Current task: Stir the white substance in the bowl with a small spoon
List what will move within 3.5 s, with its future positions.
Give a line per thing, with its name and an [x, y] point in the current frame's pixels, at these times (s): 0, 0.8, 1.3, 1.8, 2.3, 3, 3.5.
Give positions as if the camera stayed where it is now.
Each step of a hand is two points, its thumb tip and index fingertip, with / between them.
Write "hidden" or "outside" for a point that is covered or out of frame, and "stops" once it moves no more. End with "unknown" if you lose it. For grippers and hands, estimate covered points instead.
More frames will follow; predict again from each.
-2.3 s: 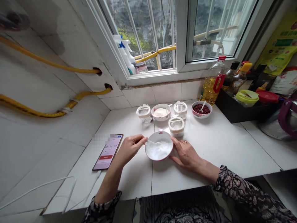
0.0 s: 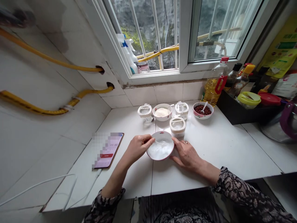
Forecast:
small white plastic spoon: [157, 142] [156, 142] [156, 139] [158, 128] [166, 123] [159, 141] [156, 140]
left hand: [155, 138]/[149, 147] [150, 137]/[148, 145] [150, 136]/[147, 144] [151, 126]/[147, 133] [162, 123]/[162, 129] [154, 137]/[150, 145] [151, 137]/[147, 144]

